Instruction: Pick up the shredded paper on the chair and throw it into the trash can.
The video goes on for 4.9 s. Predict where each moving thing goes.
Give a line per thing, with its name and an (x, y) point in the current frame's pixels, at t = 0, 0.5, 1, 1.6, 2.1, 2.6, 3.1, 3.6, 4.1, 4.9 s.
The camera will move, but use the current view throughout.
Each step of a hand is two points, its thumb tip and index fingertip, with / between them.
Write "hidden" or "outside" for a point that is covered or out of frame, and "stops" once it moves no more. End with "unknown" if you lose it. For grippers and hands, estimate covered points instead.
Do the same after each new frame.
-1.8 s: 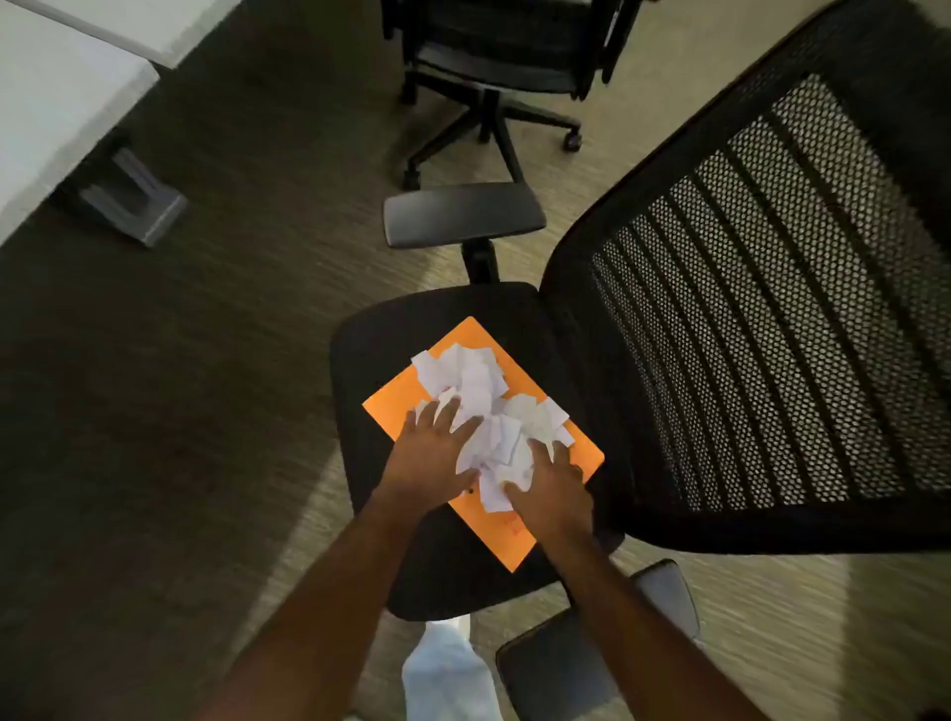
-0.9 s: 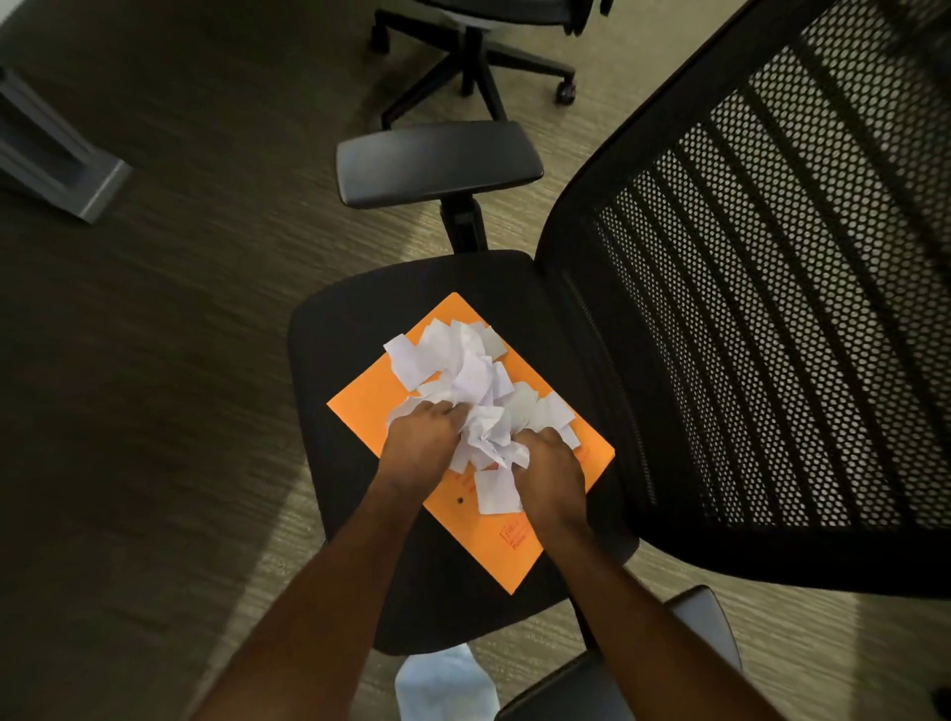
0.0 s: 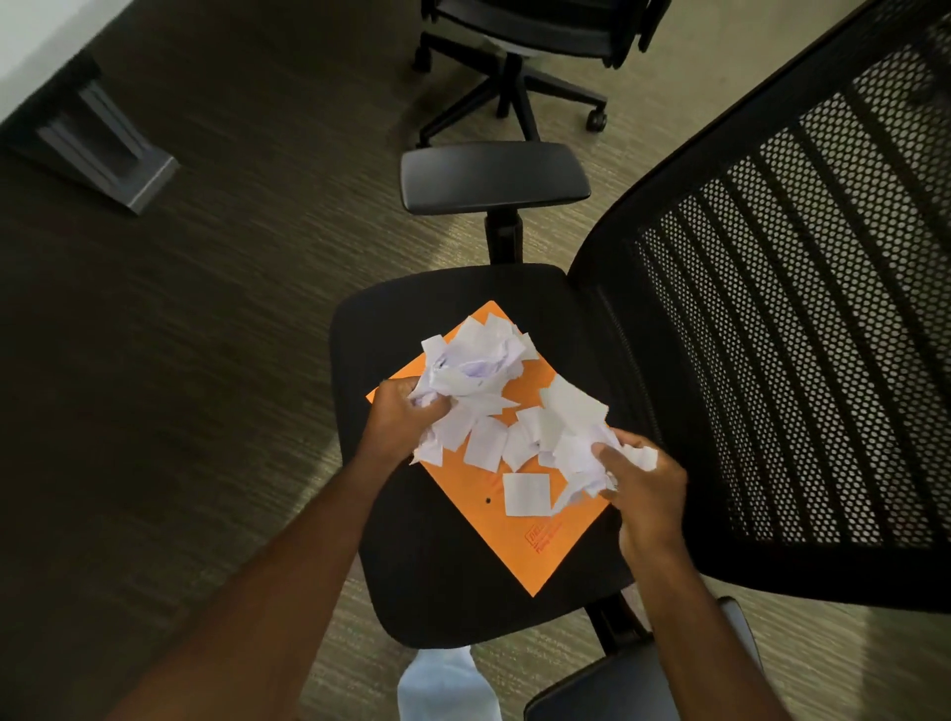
bunch of white paper scraps: (464, 372) (465, 405) (465, 412) (444, 419) (322, 463) (41, 603) outside outside outside outside
bunch of white paper scraps: (582, 443) (613, 439) (610, 446) (603, 444) (570, 394) (259, 448) outside outside outside outside
left hand: (454, 400)/(447, 403) (467, 403)/(464, 395) (464, 418)/(454, 408) (446, 417)/(447, 406) (300, 482)/(330, 429) outside outside outside outside outside
right hand: (593, 447)/(606, 434) (623, 450)/(627, 432) (620, 457)/(624, 440) (614, 460)/(617, 438) (572, 419)/(574, 390) (207, 495)/(228, 442) outside outside outside outside

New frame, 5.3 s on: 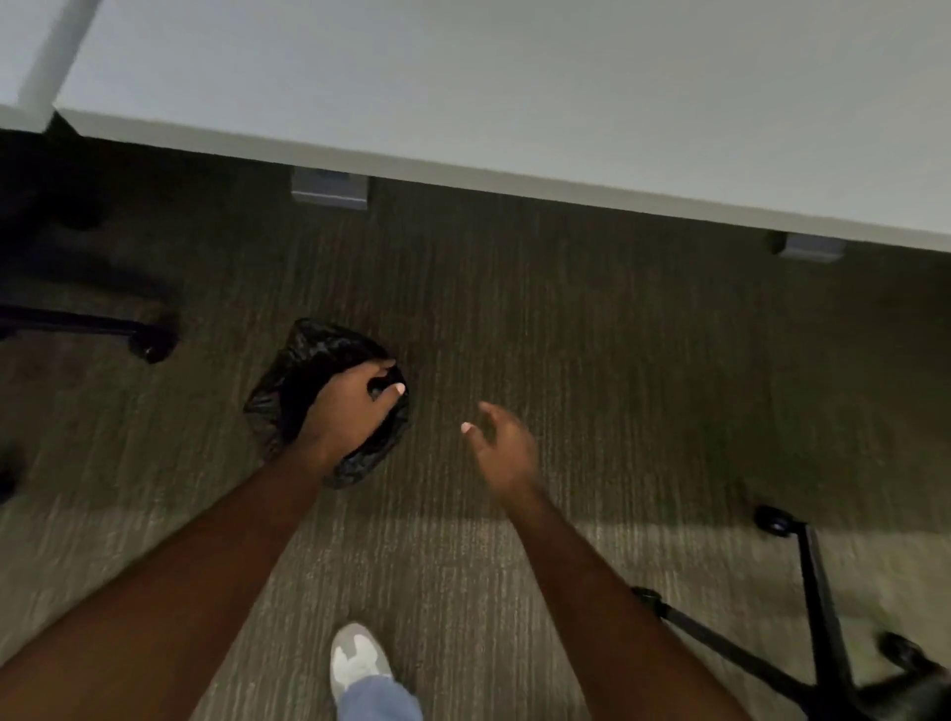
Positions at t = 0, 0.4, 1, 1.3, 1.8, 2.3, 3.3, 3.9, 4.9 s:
small bunch of white paper scraps: outside outside outside outside outside outside outside (812, 545) (331, 381)
small bunch of white paper scraps: outside outside outside outside outside outside outside outside (377, 389)
left hand: (399, 387)/(391, 365) (717, 443)/(717, 367) outside outside outside outside outside (917, 604)/(858, 577) (317, 392)/(307, 382)
right hand: (466, 426)/(480, 409) (741, 439)/(785, 389) outside outside outside outside outside outside (349, 400)/(365, 387)

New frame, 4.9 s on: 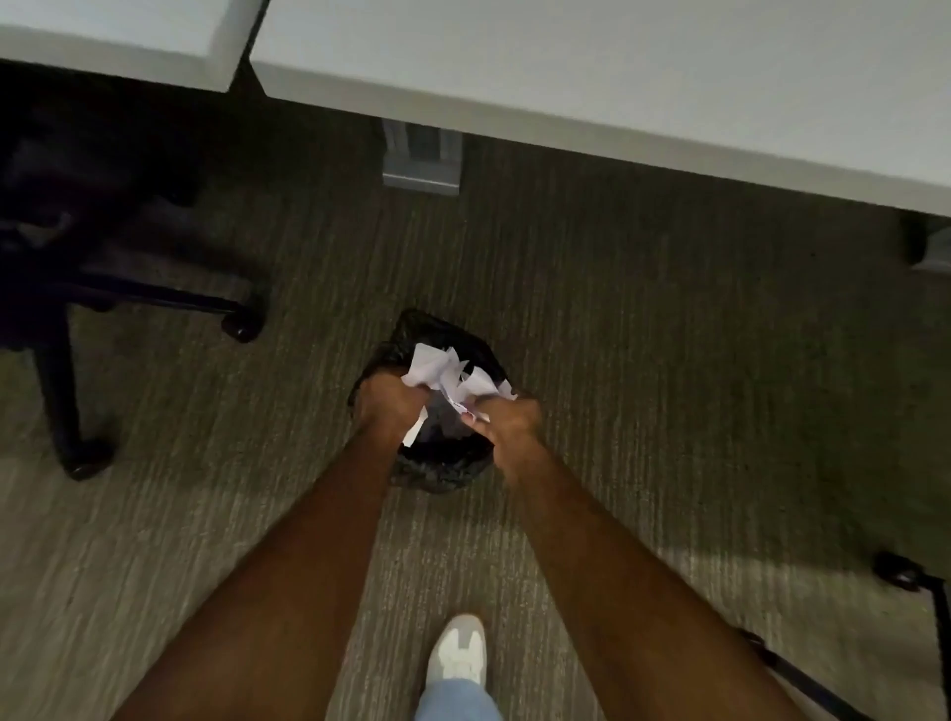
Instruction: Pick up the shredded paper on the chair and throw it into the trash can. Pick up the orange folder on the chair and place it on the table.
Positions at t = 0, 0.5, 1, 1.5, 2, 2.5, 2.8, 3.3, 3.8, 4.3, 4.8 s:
small bunch of white paper scraps: (429, 381) (447, 401) stops
small bunch of white paper scraps: (480, 392) (462, 402) stops
few white paper scraps: outside outside outside outside outside outside outside outside outside outside (749, 548)
few white paper scraps: outside outside outside outside outside outside outside outside outside outside (846, 567)
left hand: (425, 394)/(412, 382) (423, 406)/(409, 366) (514, 350)/(480, 299) (934, 465)/(926, 365) outside outside outside outside outside outside (740, 539)/(730, 568)
right hand: (464, 406)/(477, 392) (460, 386)/(465, 385) (575, 359)/(614, 305) outside outside outside outside outside outside outside (847, 574)/(858, 563)

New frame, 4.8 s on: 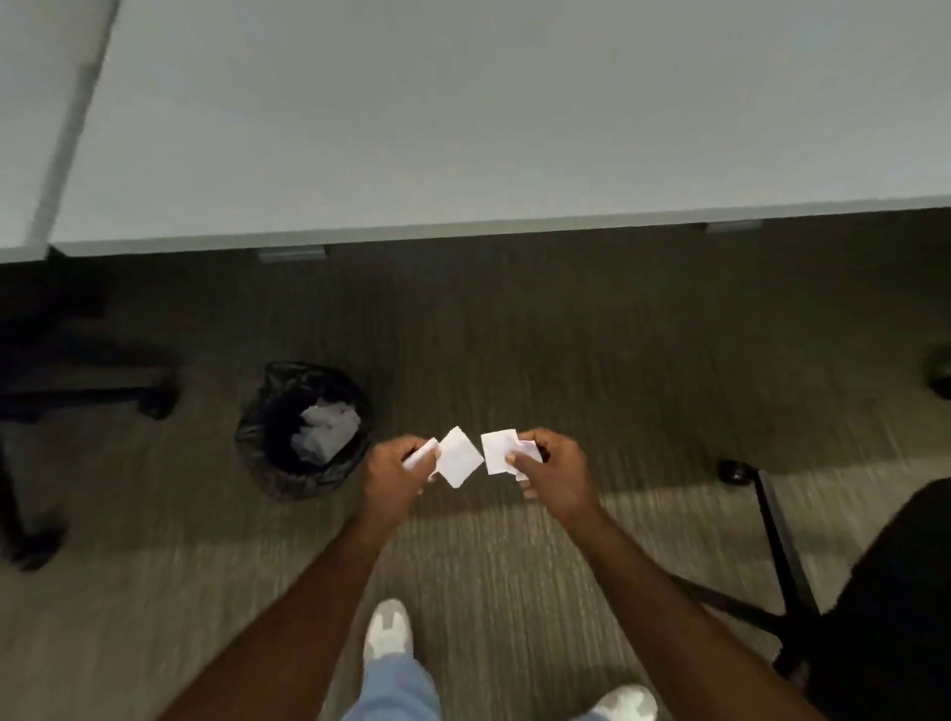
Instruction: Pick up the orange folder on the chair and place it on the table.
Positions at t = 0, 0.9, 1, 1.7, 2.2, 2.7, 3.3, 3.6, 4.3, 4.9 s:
few white paper scraps: (446, 456) (302, 407) (302, 407) hidden hidden hidden hidden hidden hidden hidden
few white paper scraps: (508, 453) (315, 406) (315, 406) hidden hidden hidden hidden hidden hidden hidden
left hand: (437, 452)/(437, 472) (291, 424)/(281, 419) (297, 414)/(289, 414) (347, 390)/(332, 348) (356, 269)/(286, 167) (840, 154)/(790, 1) outside outside outside outside
right hand: (514, 458)/(514, 449) (319, 427)/(333, 410) (327, 419)/(342, 400) (440, 372)/(448, 322) (627, 214)/(631, 91) outside outside outside outside outside

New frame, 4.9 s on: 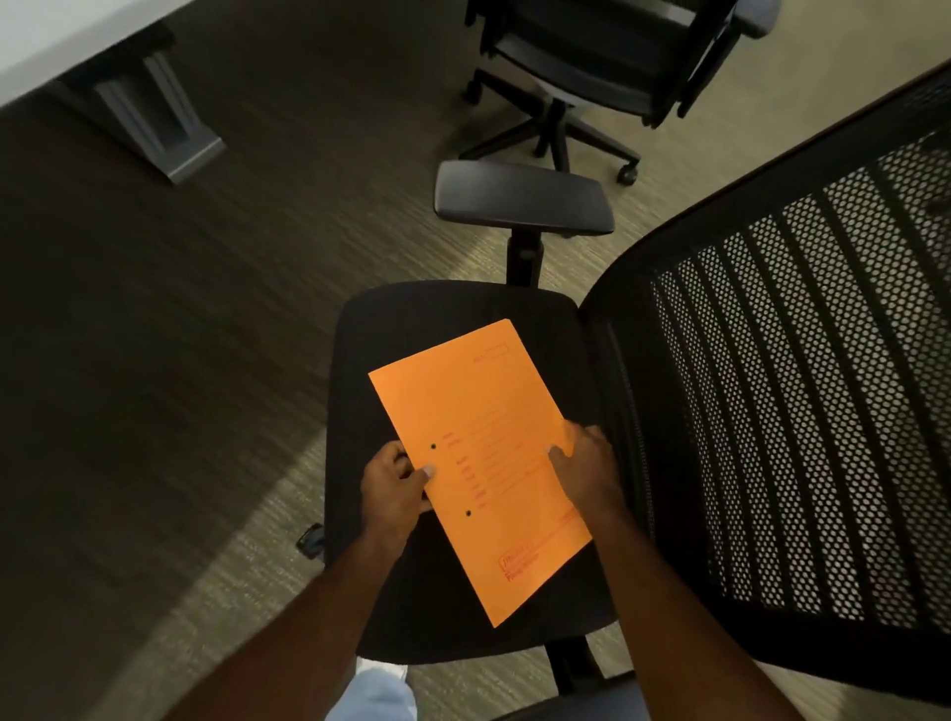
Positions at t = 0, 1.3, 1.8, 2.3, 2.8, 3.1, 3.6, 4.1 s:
orange folder: (489, 464) outside hidden hidden hidden hidden outside outside
left hand: (430, 469)/(425, 456) outside unknown
right hand: (551, 448)/(565, 425) (170, 374)/(153, 353) unknown

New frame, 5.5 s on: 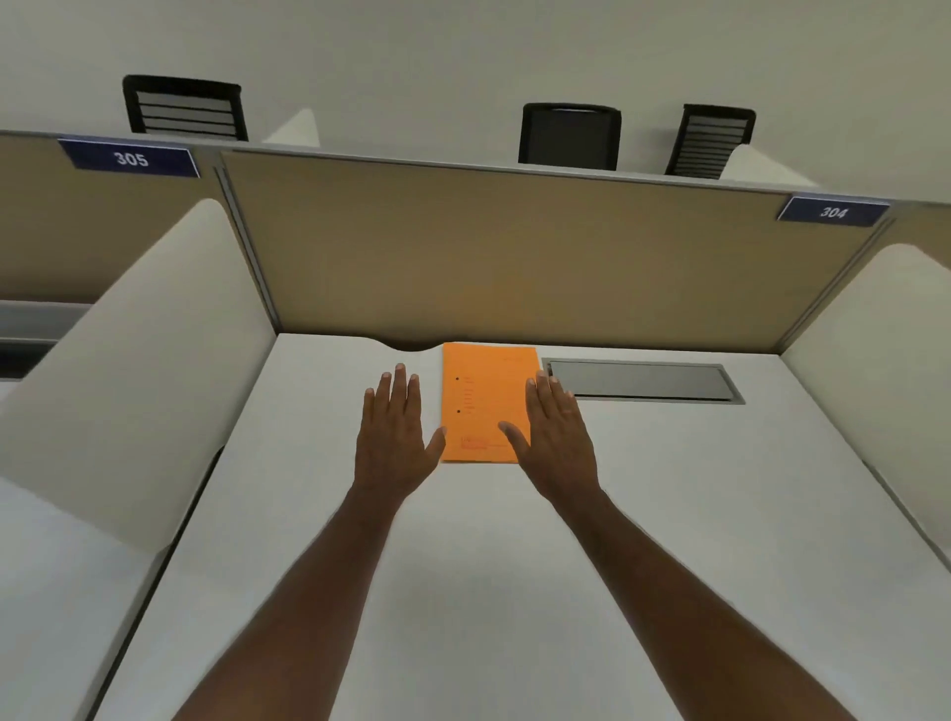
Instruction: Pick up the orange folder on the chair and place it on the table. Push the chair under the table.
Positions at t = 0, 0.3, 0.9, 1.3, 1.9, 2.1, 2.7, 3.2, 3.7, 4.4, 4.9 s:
left hand: (441, 428)/(409, 380) (432, 527)/(395, 456) outside outside unknown
right hand: (506, 423)/(537, 384) (505, 530)/(551, 460) outside outside unknown

